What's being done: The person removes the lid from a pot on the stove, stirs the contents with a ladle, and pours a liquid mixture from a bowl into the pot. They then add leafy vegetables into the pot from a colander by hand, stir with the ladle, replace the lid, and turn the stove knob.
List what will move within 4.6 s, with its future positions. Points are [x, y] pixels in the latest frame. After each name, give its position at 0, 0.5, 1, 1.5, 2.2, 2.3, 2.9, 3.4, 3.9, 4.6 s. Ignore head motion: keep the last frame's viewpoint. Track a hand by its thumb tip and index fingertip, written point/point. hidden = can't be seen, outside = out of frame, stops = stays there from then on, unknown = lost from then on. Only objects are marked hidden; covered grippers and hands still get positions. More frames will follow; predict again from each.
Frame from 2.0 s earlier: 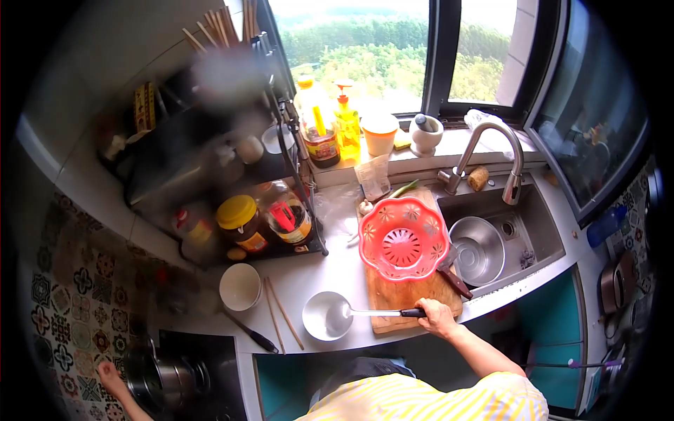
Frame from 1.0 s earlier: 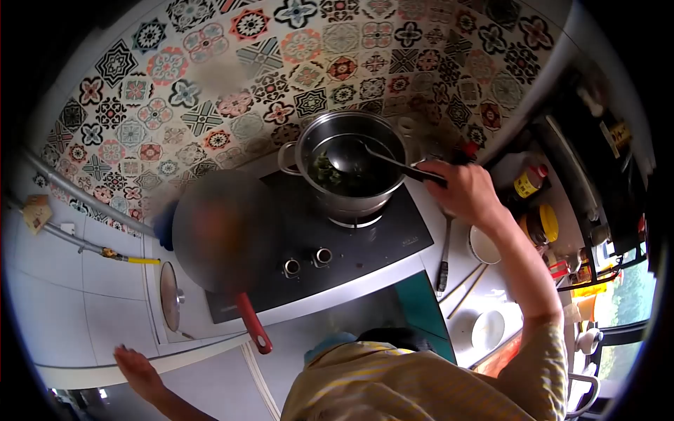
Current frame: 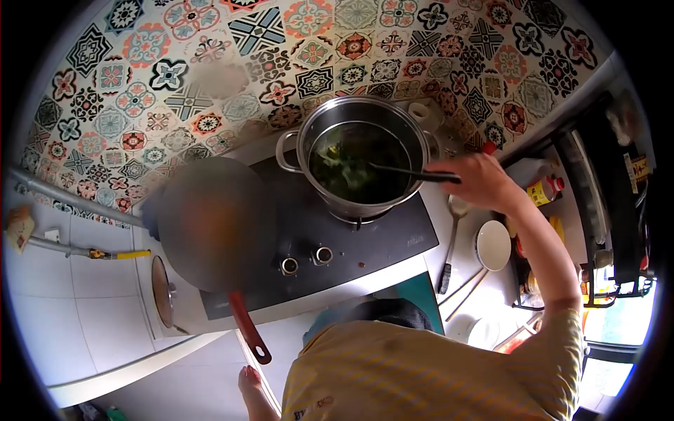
steel ladle with black handle: [398, 172] [384, 155] [377, 159] [372, 170] [392, 171] [408, 175] [397, 149] [394, 151] [399, 152] [407, 171]
left hand: [240, 367]/[243, 367] [246, 363]/[250, 363] [252, 362]/[254, 360] [252, 357]/[256, 353] [256, 358]/[259, 356] [256, 357]/[260, 355] [259, 360]/[262, 358] [258, 359]/[261, 357] [255, 357]/[259, 354] [259, 358]/[266, 357]
right hand: [446, 186]/[434, 168] [427, 177]/[415, 160] [420, 174]/[414, 161] [421, 192]/[409, 175] [442, 186]/[431, 169] [464, 194]/[450, 174] [430, 161]/[422, 152] [448, 153]/[437, 150] [428, 174]/[419, 155] [447, 173]/[431, 159]

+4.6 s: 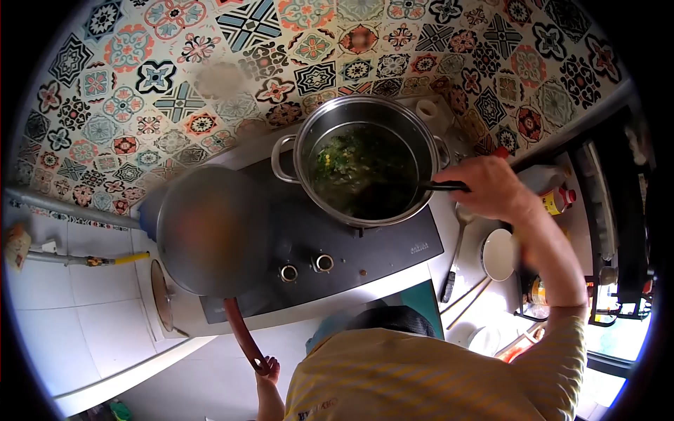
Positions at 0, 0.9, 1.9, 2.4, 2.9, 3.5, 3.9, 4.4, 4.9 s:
steel ladle with black handle: [415, 186] [430, 184] [410, 184] [430, 183] [409, 163] [422, 162] [400, 174] [410, 157] [397, 161]
right hand: [459, 191]/[443, 175] [492, 207]/[476, 185] [442, 170]/[441, 178] [451, 180]/[443, 178] [441, 180]/[433, 163] [441, 173]/[437, 158] [445, 174]/[432, 171] [439, 169]/[420, 153] [438, 166]/[426, 158]

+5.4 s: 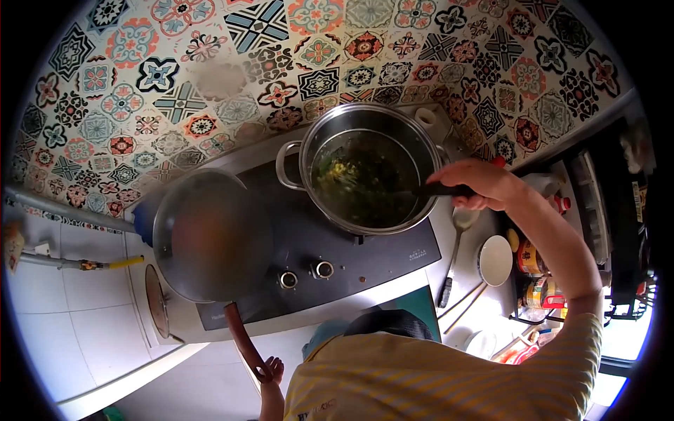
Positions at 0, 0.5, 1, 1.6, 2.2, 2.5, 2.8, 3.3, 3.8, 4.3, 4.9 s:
steel ladle with black handle: [412, 191] [394, 178] [400, 166] [403, 199] [427, 186] [413, 195] [411, 166] [431, 192] [424, 189] [393, 198] [393, 174]
left hand: [267, 361]/[270, 359] [266, 357]/[271, 354] [272, 360]/[275, 358] [273, 359]/[276, 358] [272, 357]/[276, 355] [273, 354]/[277, 352] stops
right hand: [448, 185]/[434, 187] [421, 181]/[411, 176] [436, 184]/[425, 165] [444, 186]/[428, 189] [456, 191]/[441, 176] [460, 210]/[448, 189] [436, 193]/[431, 174] [474, 210]/[459, 192] [457, 201]/[451, 187] [435, 211]/[427, 193] [427, 191]/[424, 180]

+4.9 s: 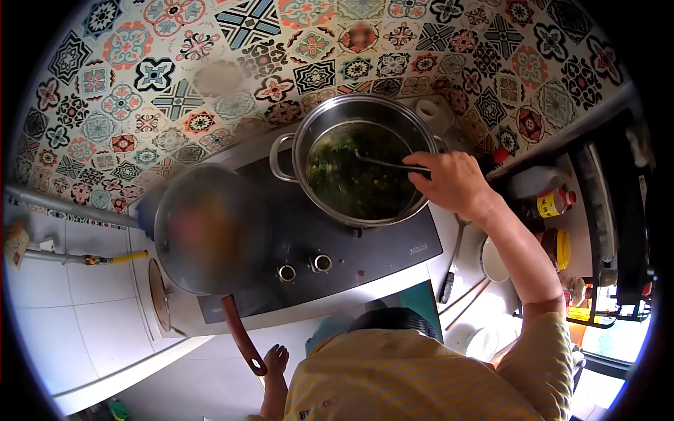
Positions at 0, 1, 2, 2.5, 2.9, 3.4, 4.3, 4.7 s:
steel ladle with black handle: [385, 164] [407, 185] [407, 148] [417, 155] [389, 161] [411, 152] [428, 215] [398, 189]
glass pot lid with steel knob: [159, 295] [159, 295] [159, 295] [159, 295] [159, 295] [159, 295] [161, 293] [149, 313]
left hand: [277, 347]/[279, 344] [274, 349]/[278, 346] [274, 350]/[276, 348] [275, 348]/[279, 346] [254, 355]/[254, 353] [182, 307]/[179, 304] [173, 290]/[167, 295] [159, 321]/[158, 318]
right hand: [421, 181]/[417, 169] [457, 202]/[442, 183] [458, 154]/[447, 149] [458, 140]/[454, 149] [436, 149]/[432, 149] [468, 200]/[468, 173] [439, 284]/[449, 261] [434, 252]/[435, 222]

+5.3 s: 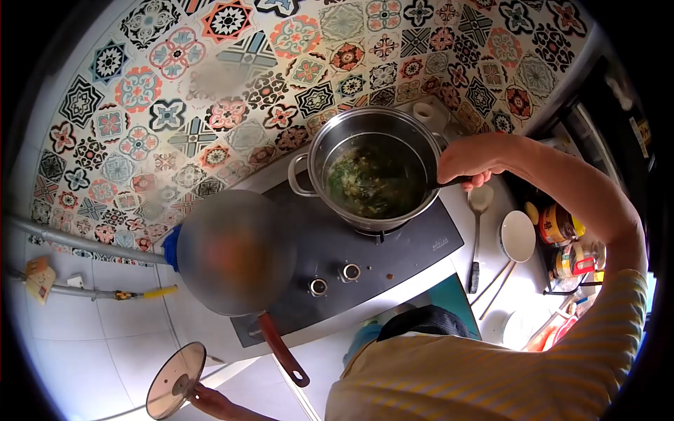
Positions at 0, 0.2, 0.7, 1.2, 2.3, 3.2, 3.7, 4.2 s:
steel ladle with black handle: [427, 188] [408, 181] [430, 177] [402, 149] [424, 191] [433, 204] [494, 204] [555, 321]
glass pot lid with steel knob: [176, 380] [179, 381] [183, 372] [185, 364] [167, 356] [135, 318] [212, 146] [375, 160]
left hand: [185, 392]/[179, 381] [190, 393]/[182, 382] [194, 386]/[187, 374] [196, 379]/[190, 368] [178, 374]/[171, 362] [139, 342]/[135, 325] [198, 206]/[196, 159] [390, 153]/[381, 131]
right hand: [446, 176]/[451, 184] [434, 171]/[430, 177] [446, 167]/[448, 172] [448, 172]/[433, 155] [476, 240]/[464, 220] [457, 268]/[462, 244] [520, 261]/[505, 242] [551, 370]/[550, 356]

